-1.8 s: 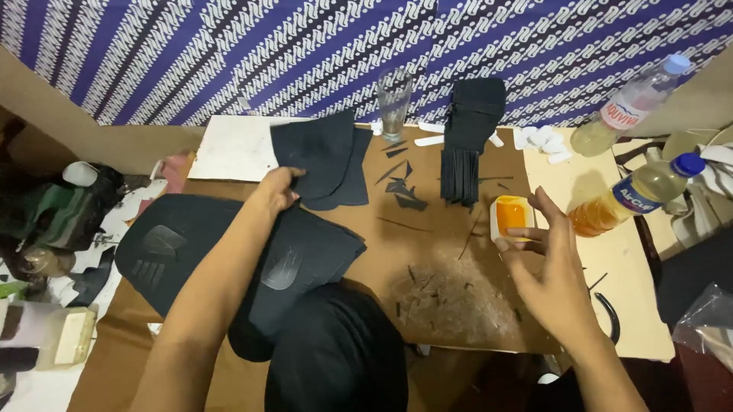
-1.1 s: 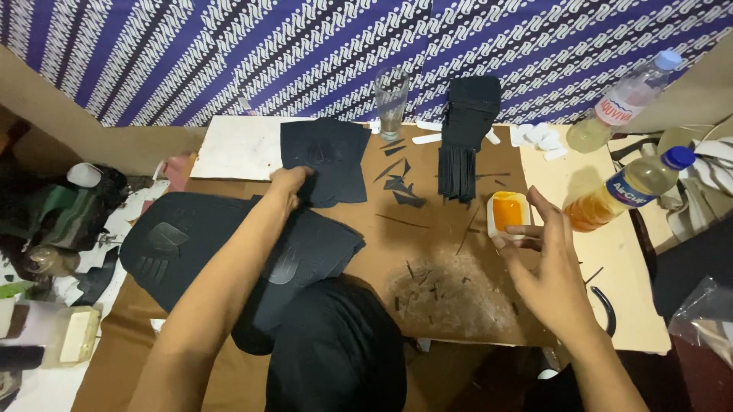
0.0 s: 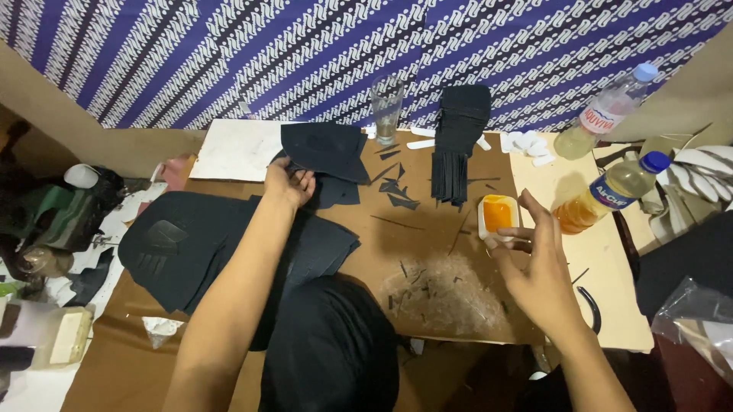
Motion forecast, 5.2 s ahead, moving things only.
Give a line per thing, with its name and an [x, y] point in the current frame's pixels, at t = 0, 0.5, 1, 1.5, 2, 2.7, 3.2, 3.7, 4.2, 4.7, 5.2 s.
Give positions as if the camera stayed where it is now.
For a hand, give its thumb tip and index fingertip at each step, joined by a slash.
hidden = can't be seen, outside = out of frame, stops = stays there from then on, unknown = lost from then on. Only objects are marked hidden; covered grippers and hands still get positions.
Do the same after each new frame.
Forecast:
black fabric shoe panel with logo: [309, 252] [309, 252] [309, 252] [309, 252] [296, 259] [246, 235] [407, 166] [421, 201] [420, 264] [464, 192] [444, 192]
left hand: [289, 157]/[294, 167] [299, 169]/[303, 177] [295, 180]/[295, 184] [275, 257]/[231, 236] [273, 256]/[235, 255] [224, 230]/[205, 201] [375, 176]/[404, 177] [390, 207]/[407, 199] [385, 241]/[408, 232] [439, 283]/[472, 224] [453, 237]/[456, 215]
right hand: [498, 251]/[529, 194] [496, 250]/[527, 196] [505, 254]/[533, 197] [511, 256]/[514, 227] [485, 235]/[500, 220] [511, 233]/[514, 227] [513, 240]/[521, 233] [516, 238]/[528, 223] [571, 241]/[622, 184] [560, 230]/[685, 217] [487, 248]/[477, 227]

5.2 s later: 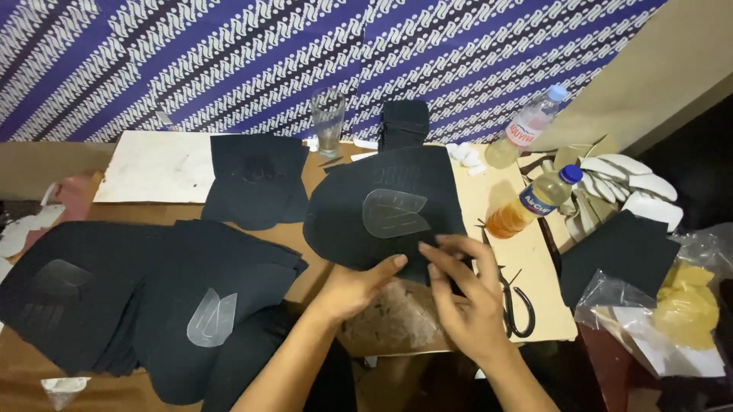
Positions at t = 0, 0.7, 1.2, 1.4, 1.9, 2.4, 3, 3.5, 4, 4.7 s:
left hand: [402, 256]/[403, 231] [401, 261]/[403, 249] [397, 261]/[390, 263] [396, 260]/[398, 245] [387, 259]/[398, 255] [398, 268]/[394, 266] [400, 268]/[401, 269] [395, 268]/[401, 263] [393, 270]/[364, 281] [395, 270]/[396, 264]
right hand: [436, 267]/[425, 247] [432, 266]/[419, 244] [432, 270]/[417, 249] [431, 272]/[416, 253] [429, 283]/[416, 263] [435, 280]/[429, 250] [418, 276]/[408, 247] [417, 278]/[407, 254] [416, 288]/[412, 270] [417, 280]/[408, 256]

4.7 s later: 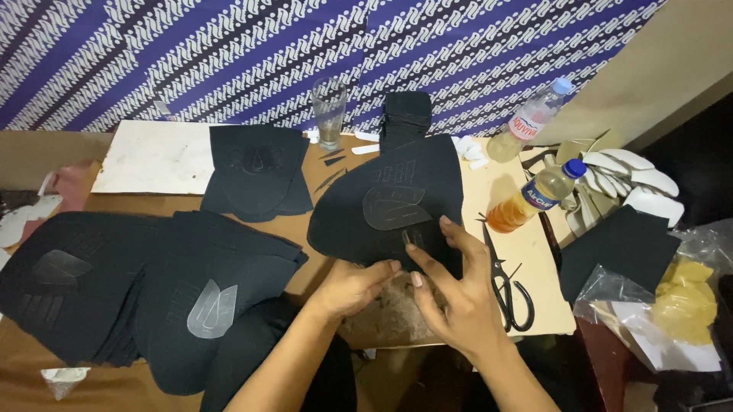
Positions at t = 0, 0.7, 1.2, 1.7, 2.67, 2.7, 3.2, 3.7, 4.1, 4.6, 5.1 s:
left hand: [397, 264]/[398, 257] [399, 266]/[374, 280] [397, 264]/[394, 276] [400, 265]/[369, 282] [395, 267]/[397, 269] [395, 267]/[395, 273] [397, 266]/[359, 279] [393, 273]/[400, 282] [398, 266]/[385, 278] [393, 273]/[370, 289] [401, 265]/[406, 228]
right hand: [419, 274]/[411, 249] [412, 282]/[411, 242] [400, 281]/[394, 239] [414, 281]/[404, 238] [412, 291]/[396, 252] [412, 291]/[396, 253] [439, 292]/[423, 250] [400, 286]/[396, 248] [405, 285]/[396, 244] [486, 316]/[499, 276] [463, 242]/[531, 202]

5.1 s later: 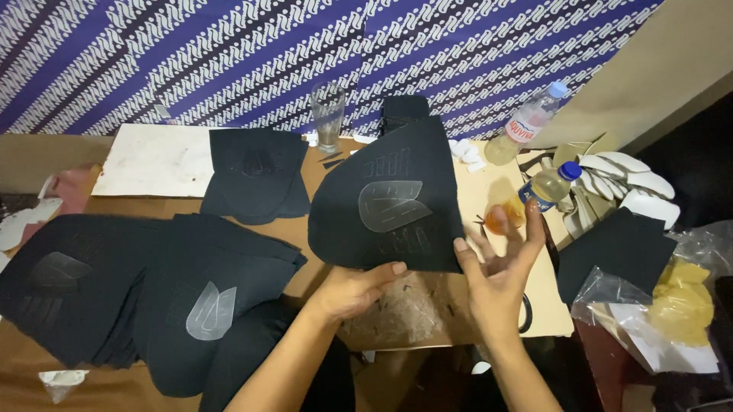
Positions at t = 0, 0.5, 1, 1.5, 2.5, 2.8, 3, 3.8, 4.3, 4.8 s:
black fabric shoe panel with logo: [389, 204] [392, 216] [387, 211] [387, 211] [357, 196] [364, 194] [345, 189] [334, 191] [343, 192] [386, 211]
left hand: [400, 266]/[405, 228] [405, 249]/[400, 224] [403, 253]/[404, 227] [401, 254]/[398, 233] [367, 220]/[378, 200] [359, 219]/[382, 231] [349, 207]/[343, 232] [342, 210]/[344, 225] [341, 213]/[340, 224] [405, 246]/[392, 207]
right hand: [461, 242]/[528, 203] [444, 257]/[437, 240] [419, 270]/[408, 239] [421, 275]/[411, 248] [448, 239]/[442, 228] [445, 238]/[441, 231] [446, 234]/[441, 233] [449, 242]/[453, 241] [455, 242]/[459, 243] [449, 266]/[432, 249]

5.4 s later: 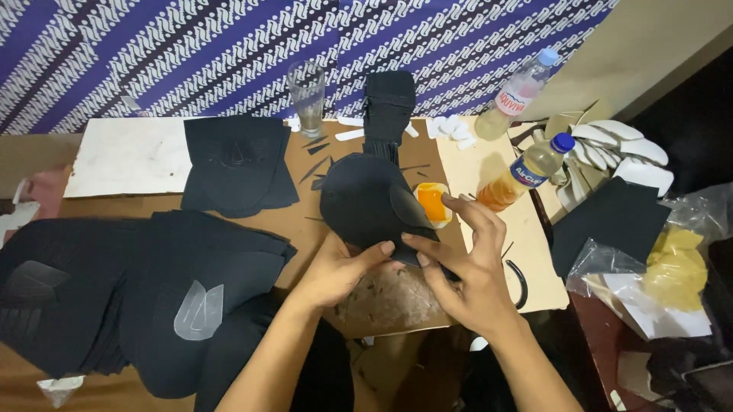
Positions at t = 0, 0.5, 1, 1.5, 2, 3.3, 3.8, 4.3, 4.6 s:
black fabric shoe panel with logo: [376, 206] [375, 206] [374, 207] [369, 195] [393, 218] [331, 163] [340, 162] [354, 167] [387, 181]
left hand: [397, 242]/[394, 203] [394, 243]/[396, 210] [380, 250]/[383, 229] [380, 231]/[378, 193] [422, 265]/[410, 233] [287, 189]/[309, 174] [312, 207]/[323, 197] [336, 195]/[360, 185] [366, 223]/[382, 194]
right hand: [425, 253]/[406, 241] [422, 255]/[404, 242] [417, 262]/[402, 248] [478, 274]/[493, 235] [460, 229]/[546, 187] [416, 219]/[425, 209] [440, 228]/[445, 221] [456, 220]/[457, 207] [423, 252]/[419, 216]

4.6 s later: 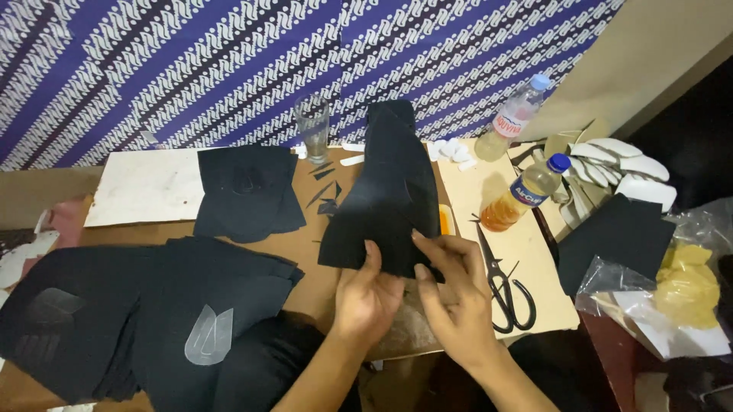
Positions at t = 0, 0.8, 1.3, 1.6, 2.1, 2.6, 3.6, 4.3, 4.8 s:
left hand: [368, 245]/[384, 216] [376, 254]/[389, 225] [368, 251]/[390, 218] [371, 253]/[386, 222] [375, 257]/[388, 224] [367, 253]/[383, 230] [371, 253]/[398, 241] [365, 249]/[404, 233] [363, 247]/[410, 243]
right hand: [423, 271]/[418, 237] [417, 275]/[416, 234] [409, 283]/[402, 251] [406, 285]/[399, 254] [411, 281]/[406, 255] [436, 301]/[424, 274] [414, 287]/[410, 239] [401, 292]/[400, 245] [402, 299]/[396, 255]

